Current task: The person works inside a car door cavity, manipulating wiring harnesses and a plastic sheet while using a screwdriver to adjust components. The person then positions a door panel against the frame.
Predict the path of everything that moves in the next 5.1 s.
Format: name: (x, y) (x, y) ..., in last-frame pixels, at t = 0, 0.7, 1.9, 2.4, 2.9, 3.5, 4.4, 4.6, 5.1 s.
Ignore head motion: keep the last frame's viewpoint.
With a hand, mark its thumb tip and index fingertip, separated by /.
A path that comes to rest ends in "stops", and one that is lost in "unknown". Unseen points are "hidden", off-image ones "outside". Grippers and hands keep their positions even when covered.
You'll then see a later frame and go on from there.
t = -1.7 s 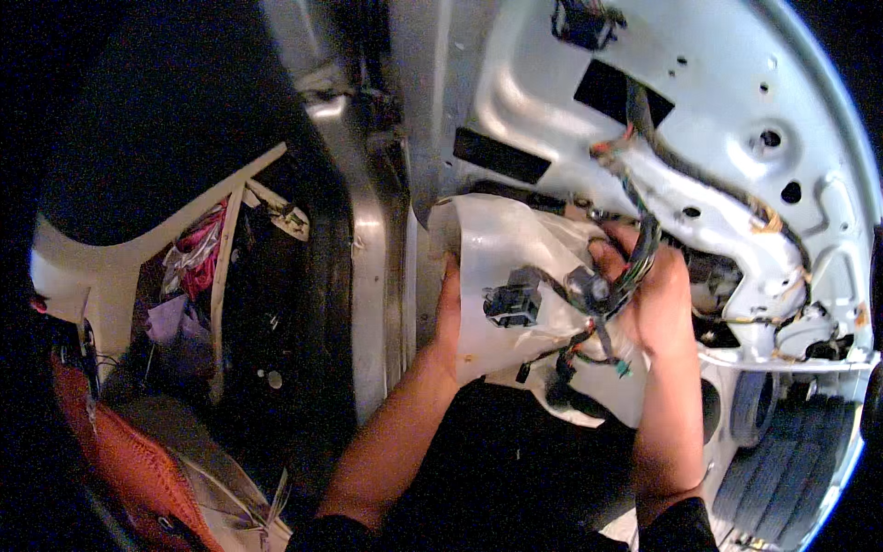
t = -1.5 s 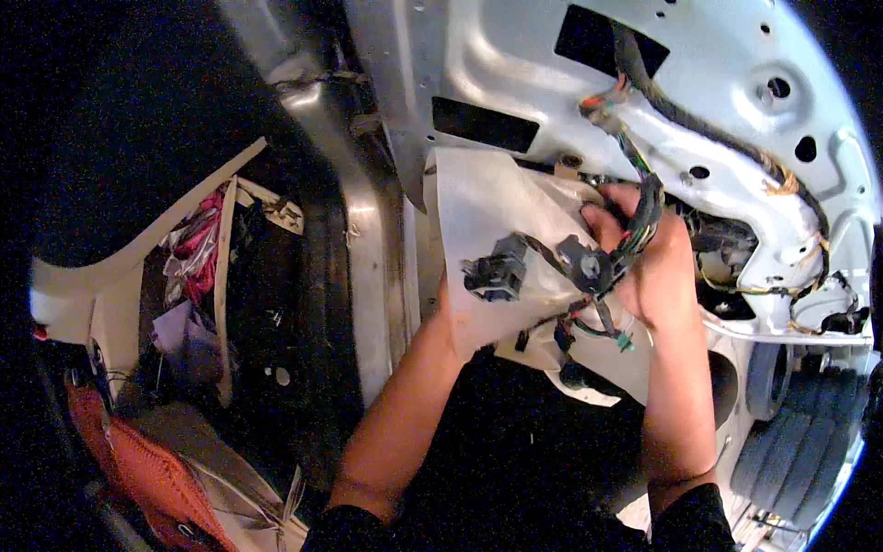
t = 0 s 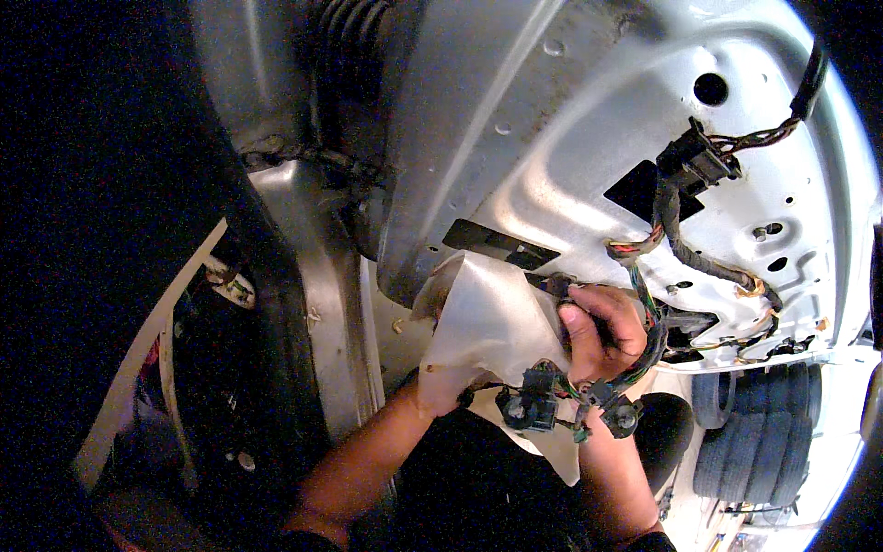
translucent plastic sheet: (490, 331) (482, 322) (476, 320) (497, 327) (502, 326) (498, 330) (506, 327) stops
left hand: (452, 311)/(498, 301) (479, 349)/(489, 326) (464, 344)/(472, 328) (467, 323)/(485, 312) (473, 331)/(488, 317) (468, 332)/(484, 305) (452, 322)/(480, 302) (452, 319)/(490, 300) (463, 323)/(487, 300)
right hand: (572, 309)/(579, 294) (569, 303)/(584, 305) (564, 299)/(571, 307) (579, 301)/(588, 298) (590, 319)/(580, 301) (592, 315)/(583, 302) stops

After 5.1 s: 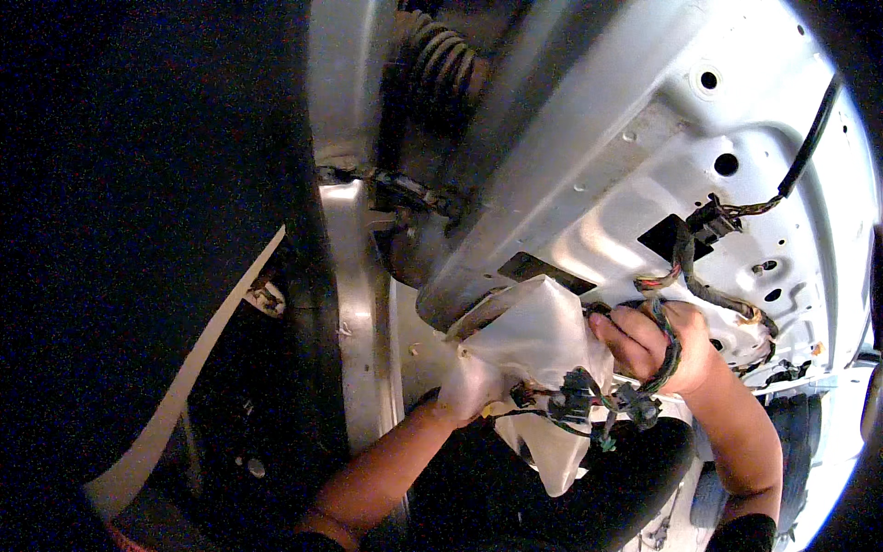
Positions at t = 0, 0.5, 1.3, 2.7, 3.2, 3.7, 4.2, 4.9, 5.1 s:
translucent plastic sheet: (535, 352) (535, 352) (531, 352) (530, 350) (529, 351) (529, 350) (529, 351) (556, 396) (556, 396)
narrow dark metal rail: (595, 310) (594, 312) (594, 311) (595, 312) (595, 310) (596, 309) (595, 311) (590, 325) (588, 329)
left hand: (496, 345)/(517, 325) (502, 355)/(517, 331) (507, 367)/(510, 330) (488, 340)/(505, 327) (484, 337)/(506, 329) (484, 333)/(505, 333) (493, 345)/(504, 329) (456, 345)/(454, 331) (397, 377)/(402, 371)
right hand: (616, 337)/(610, 322) (618, 338)/(607, 323) (618, 341)/(608, 321) (622, 347)/(610, 328) (621, 342)/(607, 322) (620, 344)/(609, 324) (623, 345)/(608, 321) (624, 450)/(632, 433) (594, 423)/(601, 407)

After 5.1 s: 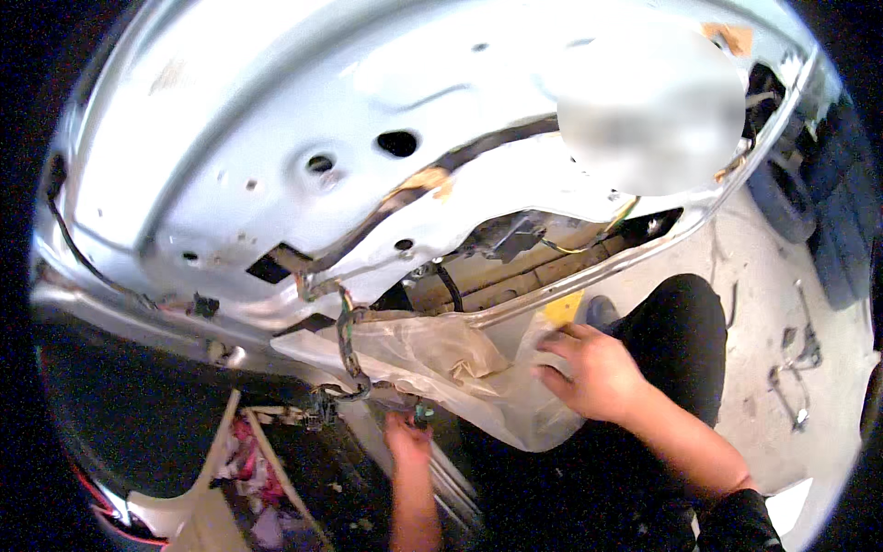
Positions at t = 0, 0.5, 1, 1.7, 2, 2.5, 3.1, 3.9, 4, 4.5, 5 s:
translucent plastic sheet: (462, 373) (441, 383) (518, 356) (474, 414) (488, 444) (469, 447) (463, 456) (451, 460) (453, 459) (456, 451) (440, 442)
narrow dark metal rail: (415, 313) (419, 324) (419, 324) (419, 324) (419, 324) (419, 324) (412, 340) (415, 343) (417, 342) (441, 326) (419, 326)
left hand: (402, 412)/(406, 405) (461, 461)/(463, 454) (497, 370)/(486, 365) (461, 344)/(471, 323) (469, 394)/(472, 374) (455, 418)/(449, 409) (456, 407)/(457, 389) (445, 414)/(442, 402) (448, 414)/(447, 400) (465, 399)/(462, 387) (457, 394)/(456, 380)
right hand: (541, 370)/(543, 348) (468, 405)/(470, 359) (506, 397)/(505, 360) (478, 367)/(478, 378) (471, 410)/(466, 415) (470, 370)/(463, 371) (435, 398)/(430, 393) (431, 392)/(434, 386) (432, 389)/(436, 385) (449, 364)/(453, 365) (434, 350)/(433, 362)

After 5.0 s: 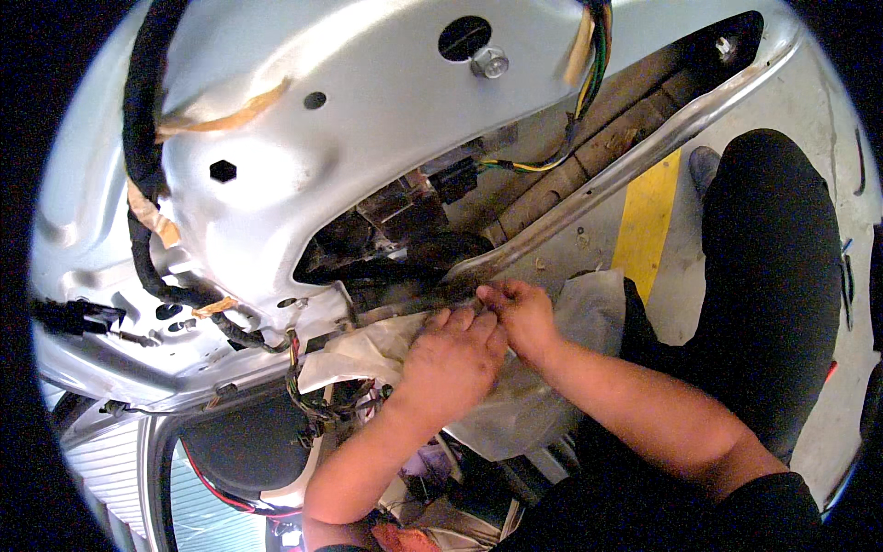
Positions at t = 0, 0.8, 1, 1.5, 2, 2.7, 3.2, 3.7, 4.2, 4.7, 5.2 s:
translucent plastic sheet: (504, 389) (479, 344) (467, 362) stops
left hand: (488, 358)/(489, 338) (510, 395)/(515, 360) (438, 473)/(424, 455) (462, 353)/(464, 335) (494, 342)/(474, 317) (494, 344)/(468, 312) (490, 341)/(464, 311) (484, 337)/(457, 310) (452, 337)/(437, 320) (424, 358)/(431, 343) (414, 371)/(425, 351)
right hand: (478, 291)/(487, 299) (481, 285)/(486, 295) (481, 283)/(487, 297) (480, 280)/(484, 296) (480, 289)/(483, 295) (479, 284)/(485, 291) (478, 286)/(485, 296) (475, 285)/(481, 295) (456, 292)/(462, 293) (451, 287)/(455, 294) (453, 288)/(456, 289)

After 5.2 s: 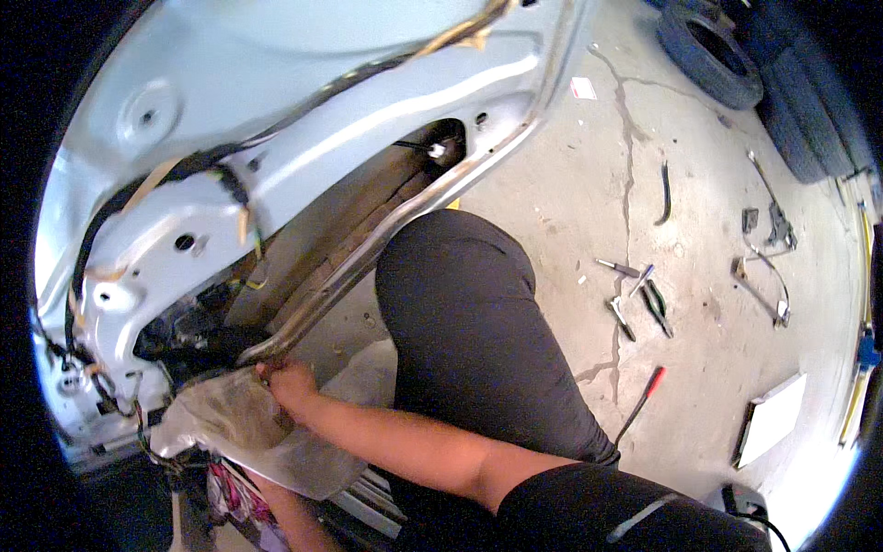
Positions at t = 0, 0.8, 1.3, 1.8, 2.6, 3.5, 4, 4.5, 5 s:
translucent plastic sheet: (262, 428) (262, 428) (262, 428) (262, 428) (264, 426) (255, 407) (260, 400) (260, 400) (262, 373)
left hand: (242, 440)/(250, 422) (292, 409)/(297, 401) (286, 393)/(288, 389) (270, 401)/(271, 398) (269, 396)/(265, 392) (253, 342)/(249, 332) (246, 337)/(245, 330) (250, 335)/(251, 328) (264, 318)/(276, 312)
right hand: (258, 361)/(262, 362) (305, 302)/(295, 309) (329, 504)/(311, 504) (248, 365)/(244, 351) (256, 383)/(247, 375) (238, 367)/(234, 367) (242, 367)/(240, 365) (245, 370)/(242, 368) (302, 437)/(286, 436)

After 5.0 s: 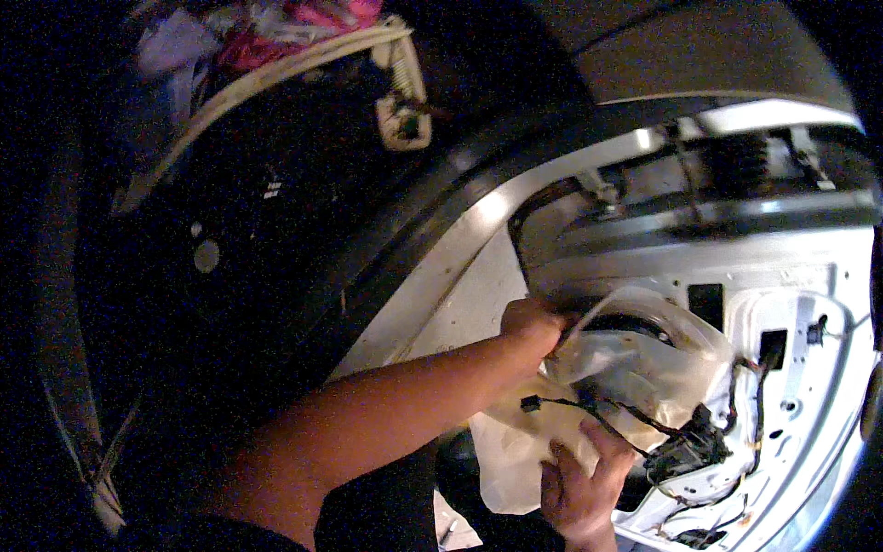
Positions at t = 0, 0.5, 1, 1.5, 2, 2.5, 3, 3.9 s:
left hand: (571, 322)/(560, 324) (524, 303)/(527, 310) (527, 288)/(525, 297) (523, 302)/(521, 308) (558, 301)/(566, 308) (562, 310)/(565, 316) (546, 299)/(552, 311) (519, 199)/(517, 210)
right hand: (553, 464)/(559, 445) (562, 530)/(579, 518) (558, 527)/(572, 516) (598, 486)/(609, 473) (575, 513)/(590, 500) (584, 513)/(601, 496) (594, 519)/(609, 499) (540, 529)/(535, 526)

